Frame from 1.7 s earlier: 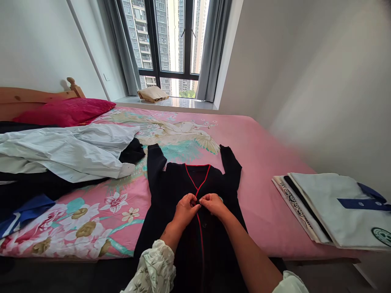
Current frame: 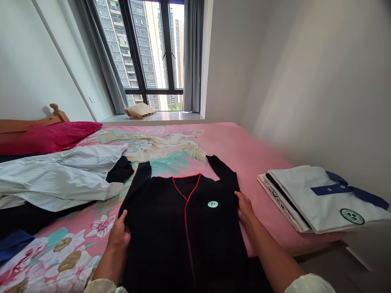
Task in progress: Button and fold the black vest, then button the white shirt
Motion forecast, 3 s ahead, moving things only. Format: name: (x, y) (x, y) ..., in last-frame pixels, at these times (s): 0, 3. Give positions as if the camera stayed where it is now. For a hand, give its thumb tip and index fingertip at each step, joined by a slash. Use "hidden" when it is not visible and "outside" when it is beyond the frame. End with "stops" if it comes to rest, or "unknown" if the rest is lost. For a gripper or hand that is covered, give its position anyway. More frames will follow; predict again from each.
black cardigan with red trim: (186, 240) (204, 236)
left hand: (130, 210)/(131, 204) (170, 270)/(179, 268)
right hand: (233, 190)/(233, 191) (299, 236)/(296, 237)

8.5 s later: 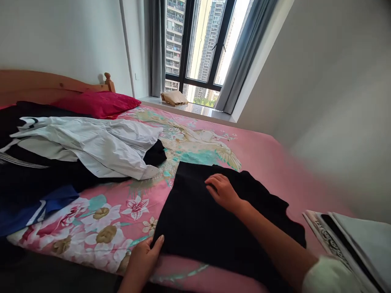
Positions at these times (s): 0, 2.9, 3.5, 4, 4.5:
black cardigan with red trim: (220, 224) (243, 203) (243, 204) (247, 202) (252, 199)
left hand: (161, 235)/(160, 248) (229, 163)/(226, 160) (251, 142)/(248, 136) (243, 159)/(240, 155) (257, 168)/(257, 170)
right hand: (209, 186)/(206, 183) (305, 244)/(315, 257) unknown

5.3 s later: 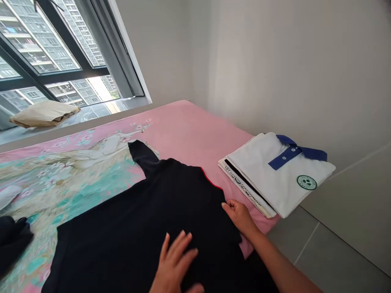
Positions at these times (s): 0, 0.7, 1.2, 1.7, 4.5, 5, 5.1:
black cardigan with red trim: (153, 240) (145, 277) (140, 268) (138, 249) (145, 258) stops
left hand: (194, 267)/(196, 244) outside (31, 281)/(37, 274) (58, 231)/(63, 232) outside outside outside
right hand: (224, 204)/(229, 213) (225, 215)/(230, 218) (167, 242)/(163, 228) (170, 239)/(162, 224) (202, 177)/(205, 182) (181, 193)/(181, 181) (175, 210)/(172, 196)

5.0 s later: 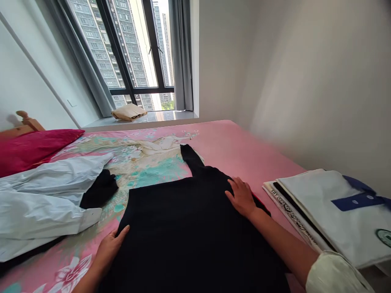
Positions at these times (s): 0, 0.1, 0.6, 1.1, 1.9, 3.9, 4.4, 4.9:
black cardigan with red trim: (189, 232) (189, 232) (188, 236) (189, 227) (187, 224) (201, 241) (197, 246) (197, 246)
left hand: (129, 226)/(129, 229) (128, 227)/(128, 228) (128, 217)/(134, 221) (125, 220)/(121, 220) (148, 216)/(144, 204) (142, 226)/(145, 226) outside outside
right hand: (227, 194)/(228, 184) (220, 206)/(217, 194) (189, 222)/(189, 206) (172, 222)/(171, 212) (184, 198)/(183, 189) unknown

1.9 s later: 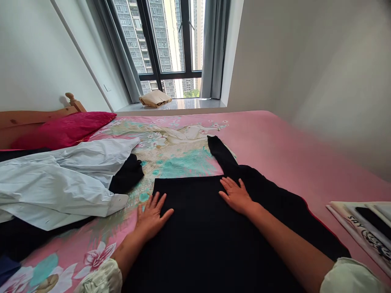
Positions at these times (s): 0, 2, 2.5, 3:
black cardigan with red trim: (220, 232) (245, 265) (238, 270) (238, 270)
left hand: (174, 211)/(170, 196) (169, 223)/(172, 223) outside outside

